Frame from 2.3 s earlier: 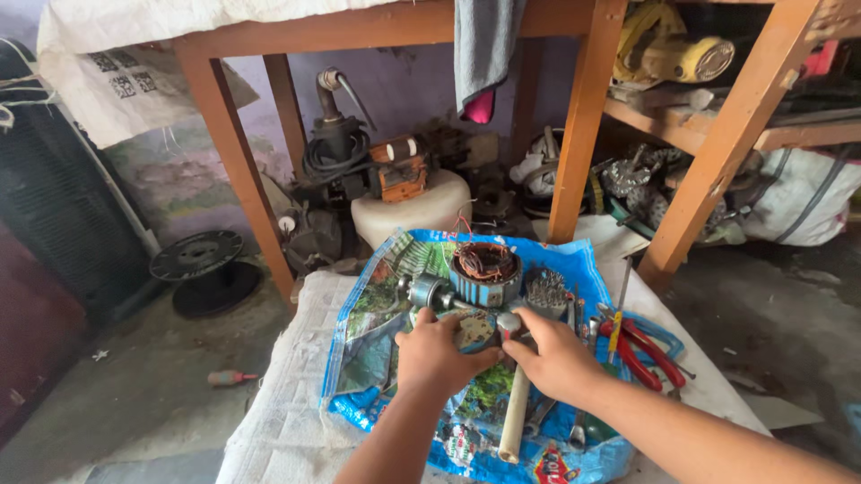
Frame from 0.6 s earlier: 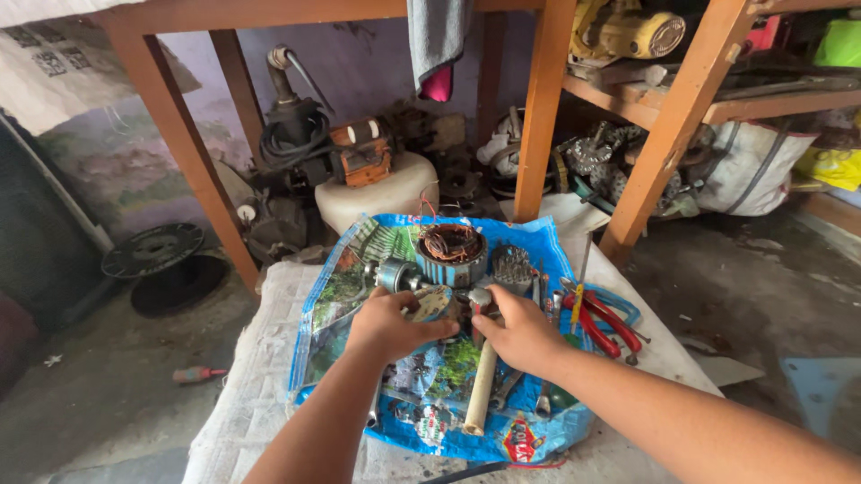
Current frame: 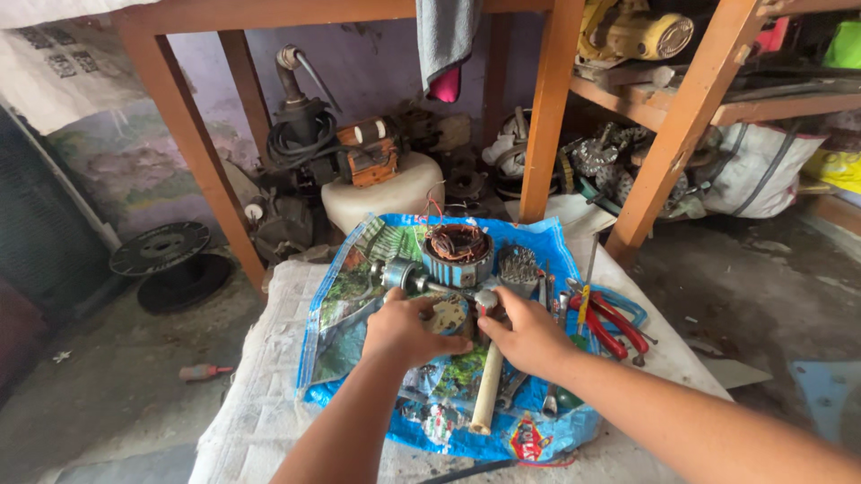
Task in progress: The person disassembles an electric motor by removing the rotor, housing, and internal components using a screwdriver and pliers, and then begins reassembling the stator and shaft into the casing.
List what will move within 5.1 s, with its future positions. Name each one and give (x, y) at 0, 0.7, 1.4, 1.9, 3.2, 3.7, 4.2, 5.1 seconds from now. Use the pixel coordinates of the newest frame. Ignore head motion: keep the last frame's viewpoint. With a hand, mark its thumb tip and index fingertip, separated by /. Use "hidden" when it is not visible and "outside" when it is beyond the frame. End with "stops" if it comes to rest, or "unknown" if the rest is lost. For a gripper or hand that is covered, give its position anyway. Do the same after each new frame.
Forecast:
red and silver metal chisel: (484, 305) (472, 288) (477, 290) (487, 292) (441, 338) stops
blue motor end cover with chipped beige face: (448, 320) (432, 300) (434, 304) (452, 321) (433, 353) (437, 354) (434, 352) (434, 347)
left hand: (469, 352)/(432, 305) (444, 322)/(407, 303) (445, 319)/(407, 302) (474, 354)/(438, 313) (426, 384)/(429, 323) (434, 381)/(429, 325) (427, 379)/(424, 325) (425, 374)/(423, 325)
right hand: (482, 321)/(487, 300) (469, 298)/(474, 278) (470, 302)/(481, 283) (476, 297)/(485, 277) (458, 343)/(445, 326) stops

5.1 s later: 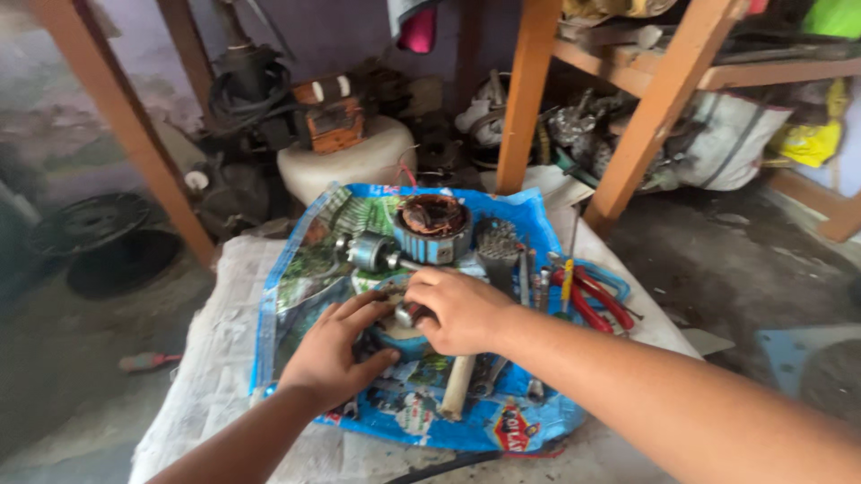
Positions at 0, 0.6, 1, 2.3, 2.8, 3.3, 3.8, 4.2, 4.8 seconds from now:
red and silver metal chisel: (406, 313) (427, 310) (398, 317) (396, 328) (420, 322) (428, 324) (445, 282) (455, 281) (466, 242)
blue motor end cover with dark slotted face: hidden hidden hidden hidden hidden hidden (328, 262) (351, 285) (355, 252)
left hand: (392, 358)/(389, 306) (394, 358)/(409, 304) (396, 371)/(386, 302) (352, 375)/(348, 328) (207, 401)/(187, 381) unknown
right hand: (423, 323)/(410, 304) (437, 323)/(428, 300) (411, 328)/(403, 308) (405, 337)/(395, 316) (428, 336)/(417, 313) (433, 340)/(421, 314) (435, 302)/(444, 280) (442, 299)/(453, 274) (464, 241)/(473, 219)

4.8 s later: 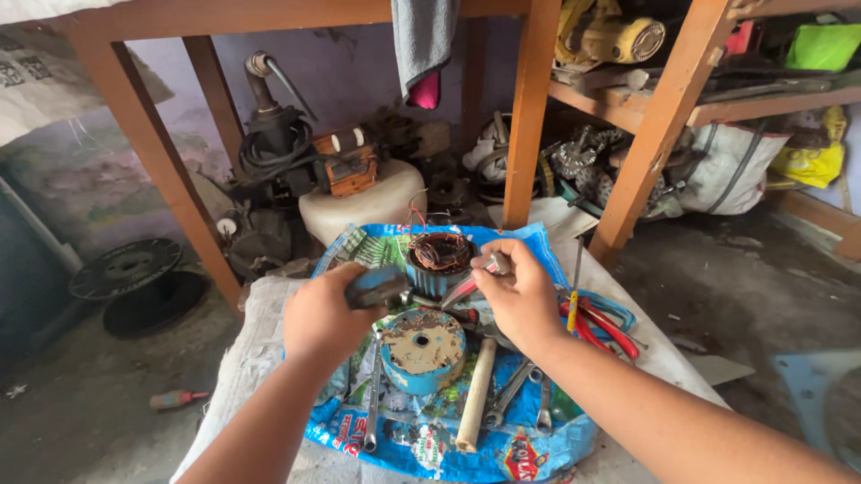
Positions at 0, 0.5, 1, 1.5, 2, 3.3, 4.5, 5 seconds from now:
red and silver metal chisel: (476, 277) (485, 331) (512, 303) (500, 258) (484, 273) (437, 285) (434, 270) (442, 282)
blue motor end cover with dark slotted face: (375, 288) (414, 331) (417, 299) (438, 322) (428, 309) (405, 306) (412, 303) (414, 304)
left hand: (381, 315)/(360, 276) (392, 378)/(403, 331) (424, 334)/(404, 300) (447, 328)/(424, 278) (461, 324)/(389, 266) (447, 326)/(381, 278) (452, 329)/(382, 274) (453, 334)/(385, 272)
right hand: (474, 276)/(482, 256) (491, 340)/(495, 321) (509, 302)/(511, 296) (498, 257)/(500, 248) (472, 283)/(466, 270) (422, 298)/(425, 282) (432, 285)/(436, 263) (435, 288)/(439, 272)

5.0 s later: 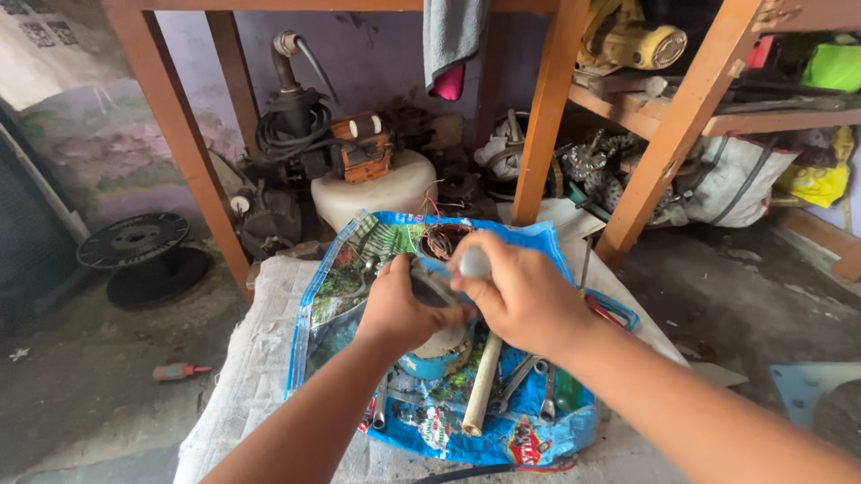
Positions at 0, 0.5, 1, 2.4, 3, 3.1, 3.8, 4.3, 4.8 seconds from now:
red and silver metal chisel: (470, 266) (477, 267) (496, 259) (493, 257) (509, 254) (512, 251) (490, 238) (490, 239) (498, 238)
blue motor end cover with dark slotted face: (433, 289) (430, 287) (444, 303) (439, 306) (441, 305) (442, 304) (441, 298) (444, 296) (438, 303)
left hand: (471, 320)/(405, 258) (470, 314)/(402, 256) (462, 314)/(426, 281) (449, 327)/(431, 284) (448, 325)/(434, 282) (446, 321)/(433, 281) (463, 310)/(438, 285) (462, 310)/(440, 287) (454, 314)/(435, 290)
right hand: (462, 271)/(466, 257) (457, 273)/(468, 255) (480, 258)/(490, 248) (486, 253)/(497, 238) (496, 246)/(510, 235) (490, 251)/(505, 234) (471, 246)/(478, 236) (468, 244)/(473, 241) (478, 245)/(484, 245)

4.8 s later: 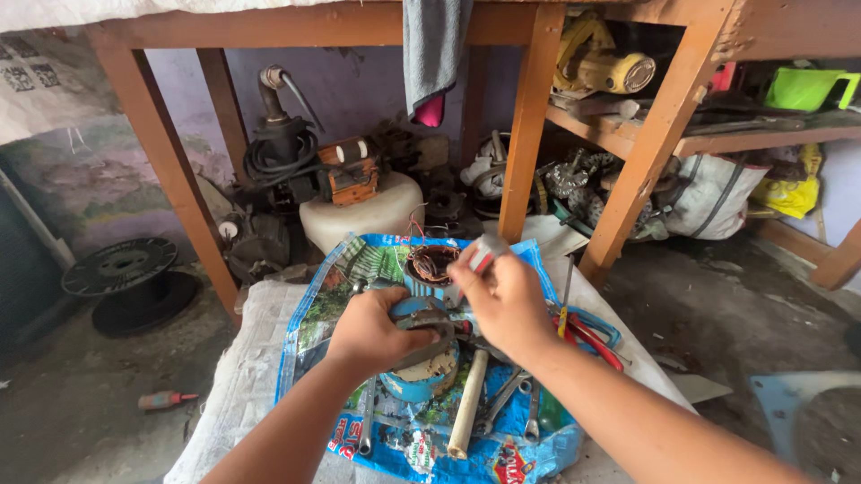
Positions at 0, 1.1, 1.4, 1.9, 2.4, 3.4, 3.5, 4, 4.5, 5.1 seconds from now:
red and silver metal chisel: (475, 265) (469, 271) (472, 278) (444, 282) (455, 270) (466, 262) (462, 281) (452, 301) (469, 272) (457, 278)
blue motor end cover with dark slotted face: (418, 329) (417, 334) (412, 322) (406, 333) (407, 353) stops
left hand: (434, 340)/(416, 317) (426, 350)/(420, 315) (425, 345)/(406, 319) (423, 346)/(409, 325) (419, 352)/(410, 322) (415, 356)/(414, 320) (415, 357)/(413, 321) (409, 360)/(409, 326) stops
right hand: (455, 272)/(461, 271) (456, 268)/(459, 263) (451, 278)/(456, 278) (425, 294)/(433, 287) (434, 277)/(442, 271) (447, 275)/(455, 271) (442, 284)/(451, 278) (432, 309)/(441, 298) (450, 278)/(459, 271) (446, 284)/(452, 276)

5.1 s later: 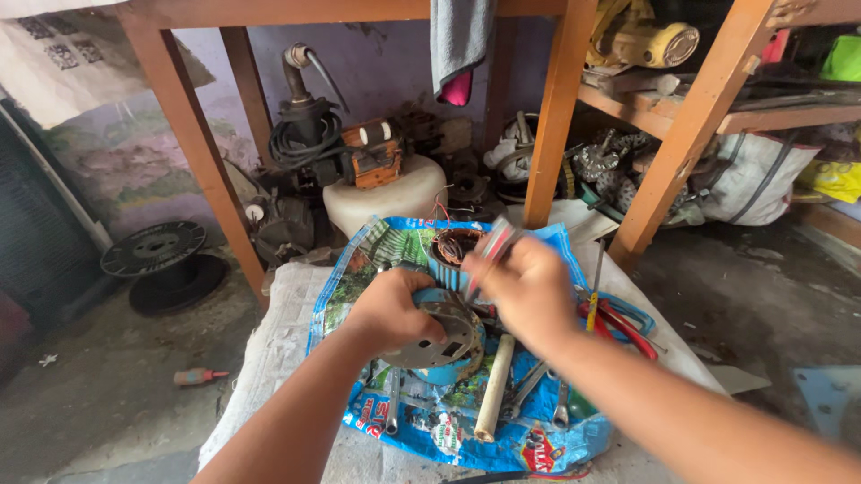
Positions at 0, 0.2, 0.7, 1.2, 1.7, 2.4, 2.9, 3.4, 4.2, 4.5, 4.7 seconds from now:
red and silver metal chisel: (488, 255) (497, 261) (507, 238) (525, 222) (507, 247) (536, 279) (527, 276) (511, 277) (524, 243) (502, 259) (496, 258)
blue motor end cover with dark slotted face: (432, 331) (431, 331) (435, 329) (437, 327) (437, 326) (438, 313) (439, 304) (458, 299) (460, 307) stops
left hand: (438, 340)/(437, 306) (437, 338)/(437, 304) (440, 337)/(439, 303) (441, 336)/(440, 302) (440, 335)/(440, 302) (468, 339)/(448, 260) (463, 342)/(463, 266) (449, 316)/(452, 276) (475, 342)/(472, 279) (476, 347)/(474, 284) (475, 346)/(473, 286)
right hand: (478, 261)/(483, 253) (477, 267)/(484, 263) (492, 246)/(496, 246) (511, 236)/(513, 232) (497, 252)/(501, 250) (524, 274)/(527, 271) (507, 280)/(511, 275) (494, 293)/(498, 285) (511, 243)/(512, 237) (487, 255)/(495, 250) (482, 261)/(489, 252)

